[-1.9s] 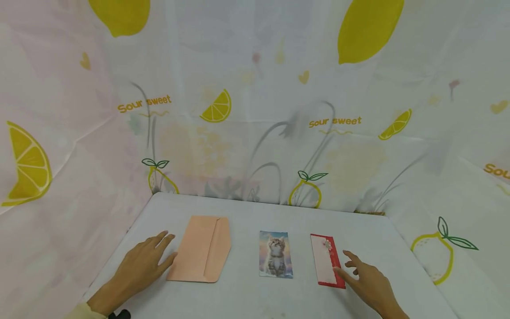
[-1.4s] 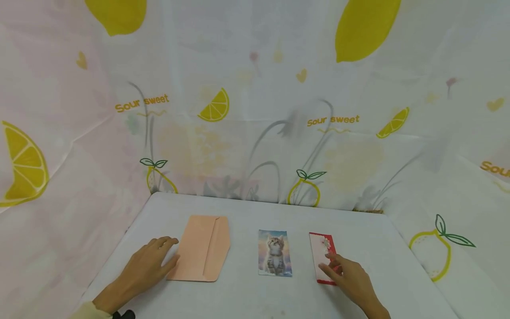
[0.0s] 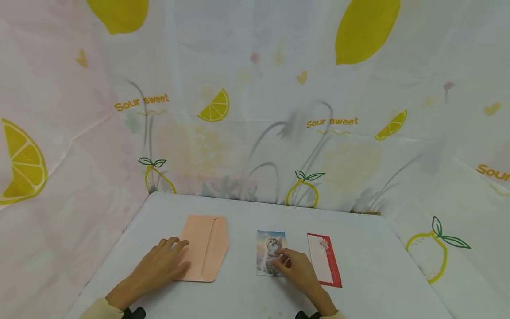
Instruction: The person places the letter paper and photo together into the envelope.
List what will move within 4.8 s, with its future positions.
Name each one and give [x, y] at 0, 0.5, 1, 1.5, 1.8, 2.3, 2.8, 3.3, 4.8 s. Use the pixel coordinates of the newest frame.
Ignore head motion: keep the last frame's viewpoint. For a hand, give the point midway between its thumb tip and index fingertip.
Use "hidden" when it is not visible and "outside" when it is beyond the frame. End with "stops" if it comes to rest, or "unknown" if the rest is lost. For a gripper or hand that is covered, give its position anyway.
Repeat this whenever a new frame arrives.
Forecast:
left hand: [183, 254] [188, 252] [194, 251] [197, 251] [199, 251] [204, 251] [206, 253] [205, 252] [208, 258]
right hand: [268, 259] [253, 258] [232, 257] [220, 255] [217, 256] [214, 255] stops

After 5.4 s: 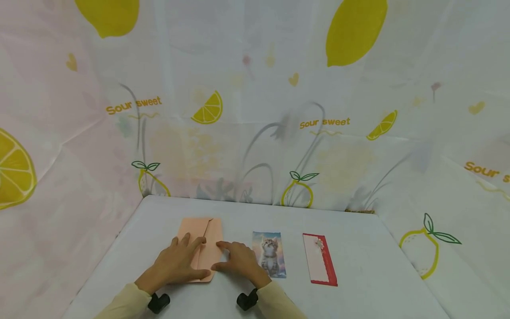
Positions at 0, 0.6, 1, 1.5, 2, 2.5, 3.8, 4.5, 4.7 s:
right hand: [209, 257] [215, 253] [233, 248] [258, 251] [277, 256] [278, 262] [278, 261] [278, 258] [278, 256]

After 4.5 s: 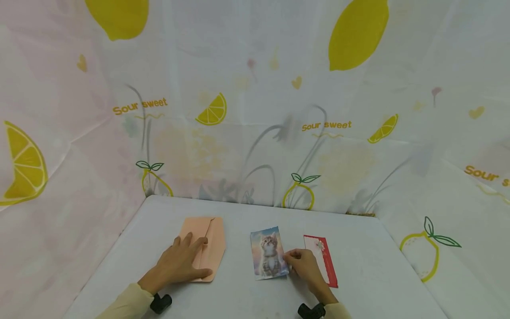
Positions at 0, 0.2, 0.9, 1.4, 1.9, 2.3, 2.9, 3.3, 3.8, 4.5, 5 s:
kitten photo: [269, 253] [269, 252] [264, 247] [255, 246] [245, 244] [237, 243] [227, 244] [222, 244] [221, 245] [211, 245] [209, 246]
right hand: [279, 258] [279, 257] [274, 252] [265, 250] [256, 248] [247, 247] [237, 247] [232, 248] [232, 249] [216, 250] [211, 251]

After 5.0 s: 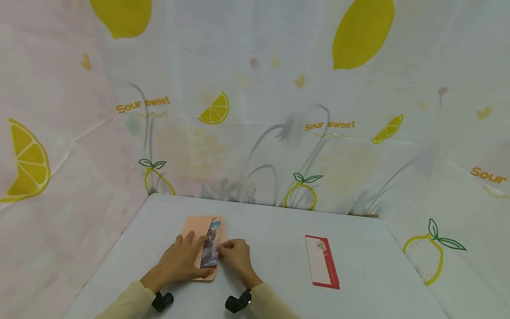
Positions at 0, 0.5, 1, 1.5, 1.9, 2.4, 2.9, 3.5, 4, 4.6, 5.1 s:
right hand: [213, 250] [210, 251] [205, 252] [204, 252] [205, 251] [232, 247] [264, 246] [302, 256] [326, 265] [327, 274] [326, 277]

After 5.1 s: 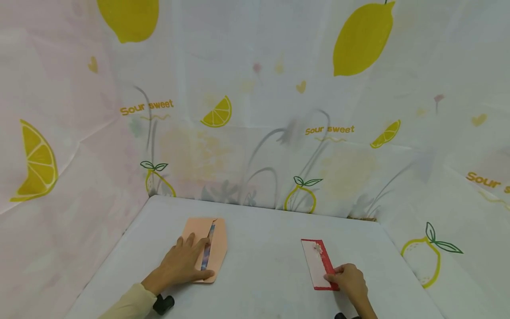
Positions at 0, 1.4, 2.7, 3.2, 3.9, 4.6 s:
red-bordered letter paper: [319, 264] [316, 259] [300, 249] [294, 249] [283, 247] [269, 244]
right hand: [326, 279] [326, 272] [309, 258] [303, 257] [292, 256] [277, 252]

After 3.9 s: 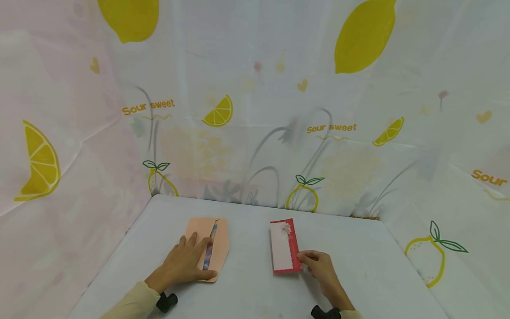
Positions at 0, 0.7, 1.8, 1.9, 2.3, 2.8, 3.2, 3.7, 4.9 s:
red-bordered letter paper: [284, 246] [270, 243] [244, 243] [242, 243] [233, 245] [223, 245] [218, 246] [216, 246] [212, 246]
right hand: [294, 255] [279, 251] [252, 250] [250, 251] [241, 252] [231, 252] [222, 256] [215, 256] [205, 258]

